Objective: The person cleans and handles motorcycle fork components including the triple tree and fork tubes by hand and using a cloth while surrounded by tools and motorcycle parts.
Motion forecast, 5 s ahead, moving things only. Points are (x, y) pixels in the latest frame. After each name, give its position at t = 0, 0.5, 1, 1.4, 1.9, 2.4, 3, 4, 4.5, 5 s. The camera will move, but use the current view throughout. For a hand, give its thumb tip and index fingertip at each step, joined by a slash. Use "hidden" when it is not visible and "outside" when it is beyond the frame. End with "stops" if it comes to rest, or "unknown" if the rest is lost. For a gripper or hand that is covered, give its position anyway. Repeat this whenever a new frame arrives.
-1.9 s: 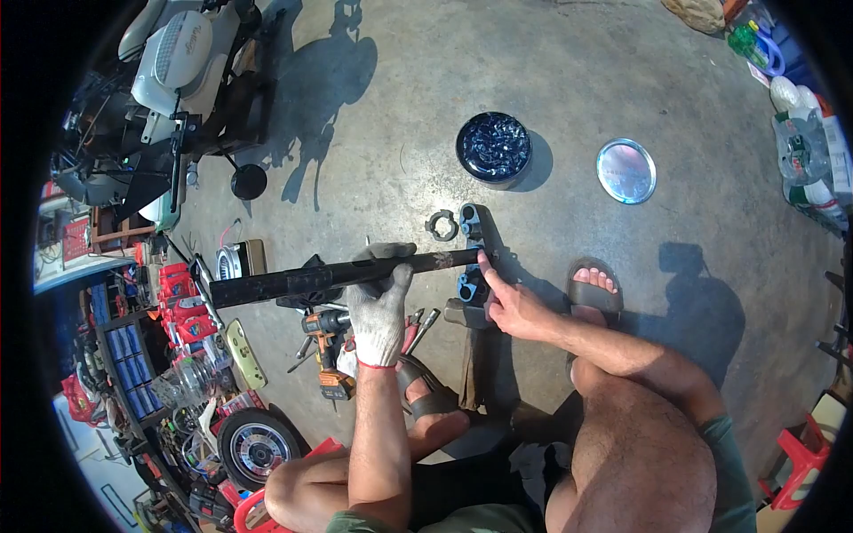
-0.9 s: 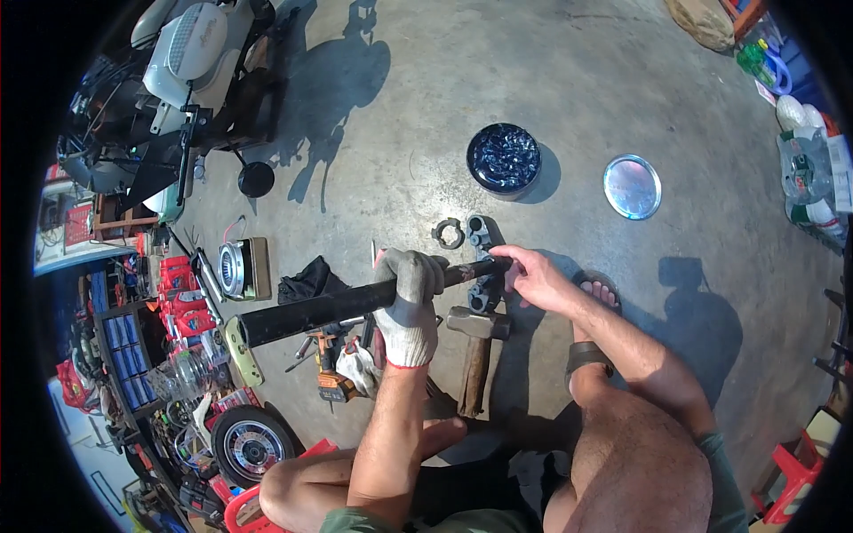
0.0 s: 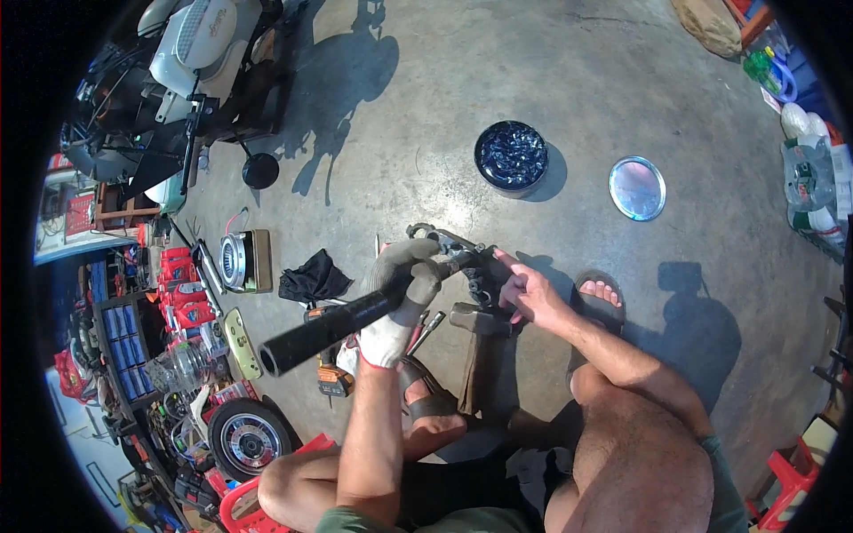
black triple tree with steering stem: (389, 298) (392, 276) (399, 268) (404, 266) (407, 266) (406, 268) (399, 271) (394, 333) (397, 333) (408, 336)
left hand: (432, 271)/(427, 253) (418, 232)/(419, 227) (432, 226)/(432, 221) (439, 224)/(439, 219) (446, 224)/(445, 217) (446, 226)/(446, 219) (436, 230)/(435, 224) (427, 293)/(423, 283) (429, 297)/(426, 288) (442, 297)/(438, 290)
right hand: (509, 292)/(501, 252) (482, 293)/(483, 251) (470, 300)/(486, 257) (469, 300)/(485, 259) (472, 290)/(492, 243) (473, 294)/(491, 246) (459, 323)/(461, 275) (483, 274)/(475, 252) (486, 273)/(479, 262) (488, 261)/(480, 254)

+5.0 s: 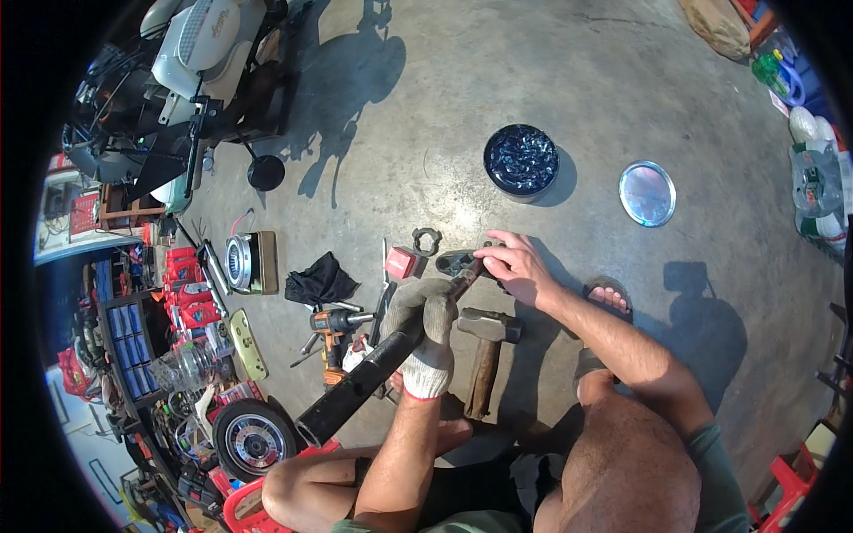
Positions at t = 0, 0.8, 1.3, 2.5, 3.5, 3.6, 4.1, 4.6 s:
black triple tree with steering stem: (408, 336) (408, 286) (403, 231) (382, 229) (381, 223) (380, 223) (407, 238) (409, 213)
left hand: (442, 297)/(438, 290) (450, 244)/(449, 237) (423, 192)/(427, 194) (385, 186)/(391, 183) (380, 183)/(385, 181) (381, 183)/(388, 180) (437, 207)/(444, 198) (460, 199)/(449, 174)
right hand: (488, 261)/(480, 255) (493, 262)/(486, 259) (506, 269)/(493, 249) (471, 305)/(478, 255) (457, 328)/(454, 283) (461, 327)/(453, 292) (592, 229)/(584, 210) (596, 233)/(590, 217)

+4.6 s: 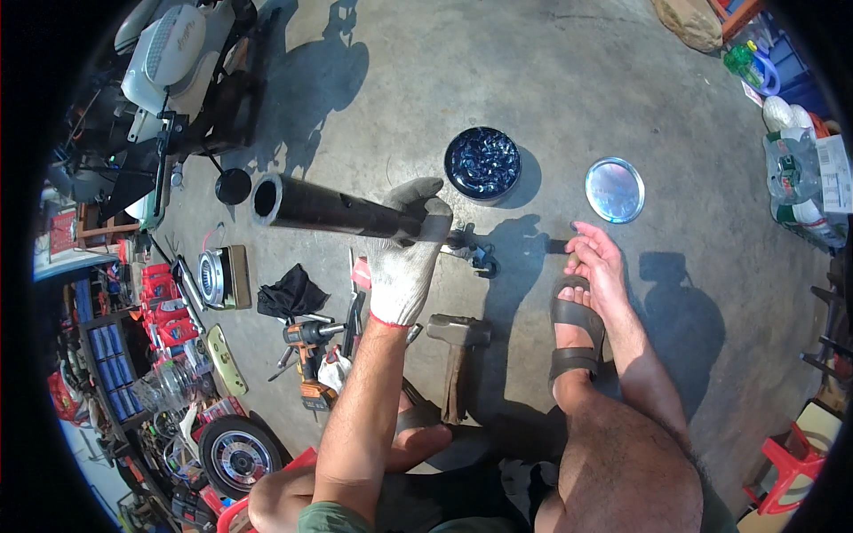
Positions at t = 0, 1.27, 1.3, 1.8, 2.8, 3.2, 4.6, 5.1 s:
black triple tree with steering stem: (392, 224) (429, 161) (425, 169) (382, 308) (382, 245) (384, 244) (427, 232) (427, 232)
left hand: (443, 211)/(432, 185) (459, 163)/(455, 169) (457, 170)/(457, 179) (422, 272)/(417, 266) (431, 234)/(427, 220) (427, 238)/(419, 214) (451, 314)/(448, 301) (334, 330)/(329, 327)
right hand: (579, 242)/(574, 226) (577, 242)/(555, 233) (577, 243)/(556, 232) (562, 248)/(545, 238) (564, 249)/(548, 239) (563, 249)/(547, 239) (564, 254)/(552, 240) (567, 258)/(558, 242)

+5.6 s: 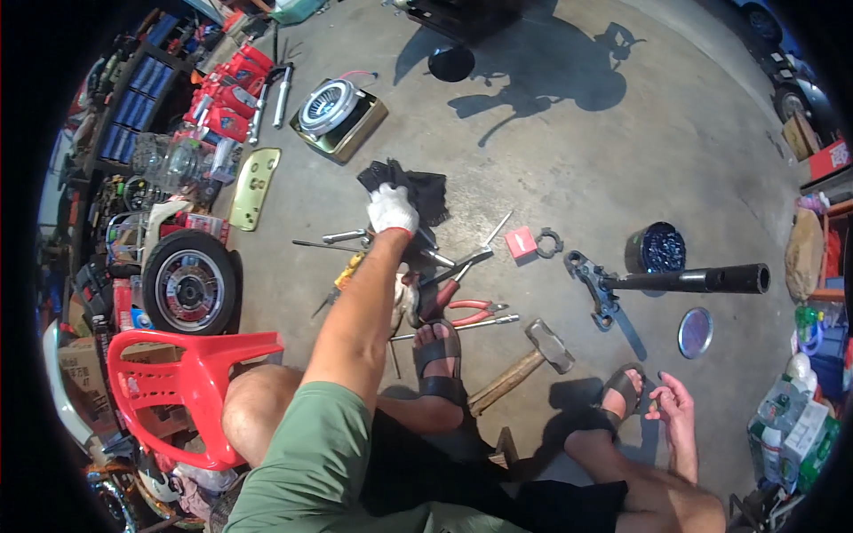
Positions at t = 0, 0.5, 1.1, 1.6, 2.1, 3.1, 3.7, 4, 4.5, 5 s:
black wiping cloth: (397, 185) (455, 230) (485, 316) (488, 326) (571, 345) (618, 364) (616, 377) stops
small red cardboard box: (521, 244) (521, 244) (521, 244) (521, 244) (521, 244) (527, 245) (550, 327) (560, 340) stops
left hand: (409, 200)/(403, 189) (424, 228)/(436, 217) (478, 304)/(481, 310) (487, 303)/(497, 301) (548, 335)/(554, 341) (543, 259)/(526, 233) (559, 337)/(543, 310) (565, 351)/(557, 324) (558, 356)/(547, 321) (564, 354)/(545, 323)
right hand: (666, 390)/(663, 375) (561, 331)/(546, 297) (483, 357)/(474, 346) (497, 348)/(501, 319) (580, 329)/(596, 329) (576, 320)/(573, 312) (579, 307)/(549, 304) (592, 320)/(564, 324) (584, 319)/(556, 329) (589, 312)/(561, 315)

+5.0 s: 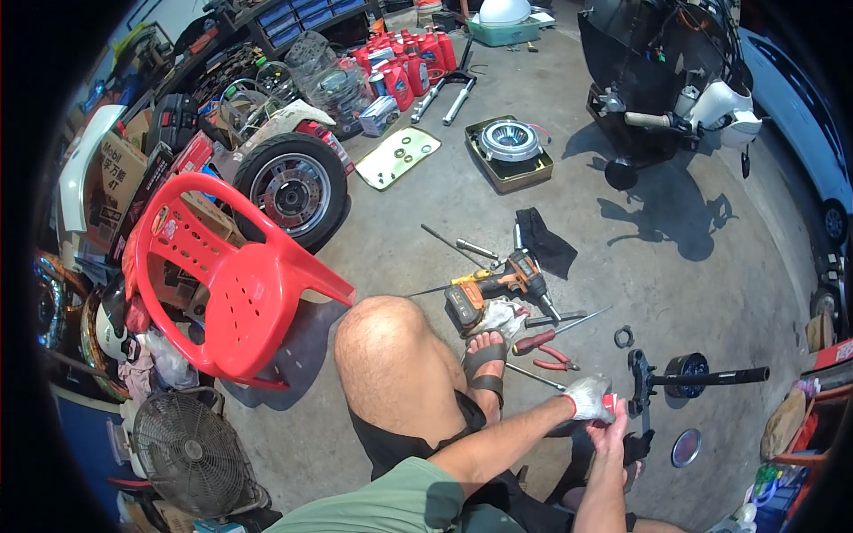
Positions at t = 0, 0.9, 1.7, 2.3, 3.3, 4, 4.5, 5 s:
small red cardboard box: (609, 402) (617, 402) (611, 381) (584, 401) (587, 457) stops
bearing set in clear plastic bag: hidden hidden (589, 383) (572, 357) (593, 386) (594, 398) stops
left hand: (612, 417)/(602, 391) (608, 386)/(606, 382) (595, 367)/(608, 373) (566, 339)/(580, 347) (593, 380)/(599, 385) (604, 381)/(605, 392) (599, 386)/(594, 392) (606, 385)/(601, 391)
right hand: (628, 398)/(606, 394) (637, 395)/(618, 388) (624, 375)/(634, 367) (600, 389)/(589, 393) (597, 393)/(603, 392) (607, 391)/(602, 396) (596, 398)/(598, 394) (603, 395)/(603, 393)

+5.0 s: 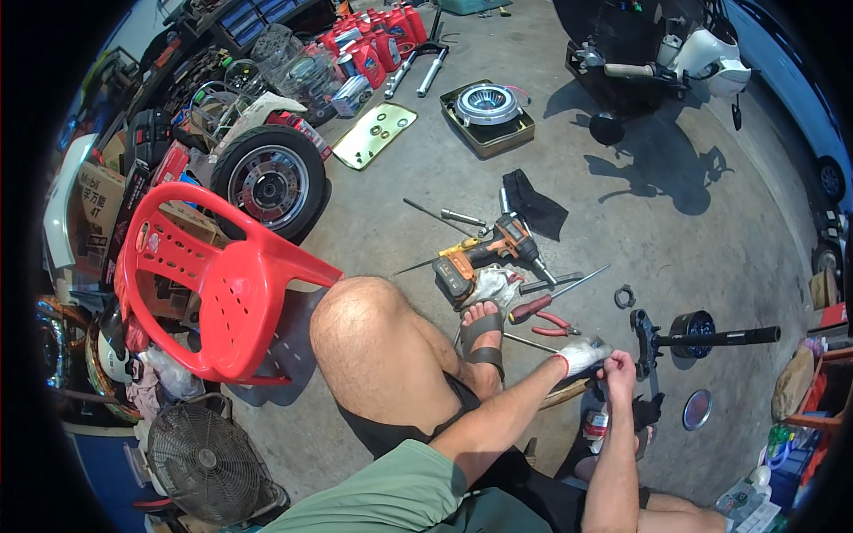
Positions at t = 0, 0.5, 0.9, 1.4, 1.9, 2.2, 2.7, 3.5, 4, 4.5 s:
bearing set in clear plastic bag: (600, 362) (607, 363) (606, 364) (606, 361) (615, 362) (603, 351) (613, 352) (609, 356) (620, 354) (615, 349)
left hand: (613, 350)/(608, 357) (617, 360)/(611, 370) (612, 367)/(604, 363) (620, 361)/(615, 364) (616, 360)/(615, 354) (612, 363)/(611, 346) (612, 366)/(612, 346) (609, 374)/(615, 348) (615, 360)/(620, 343) (599, 330)/(595, 324)
right hand: (611, 361)/(611, 359) (616, 359)/(611, 358) (611, 367)/(606, 365) (621, 354)/(618, 355) (633, 360)/(633, 357) (615, 357)/(615, 357) (627, 354)/(624, 353) (620, 354)/(609, 358) (639, 353)/(620, 347) (642, 355)/(623, 349)

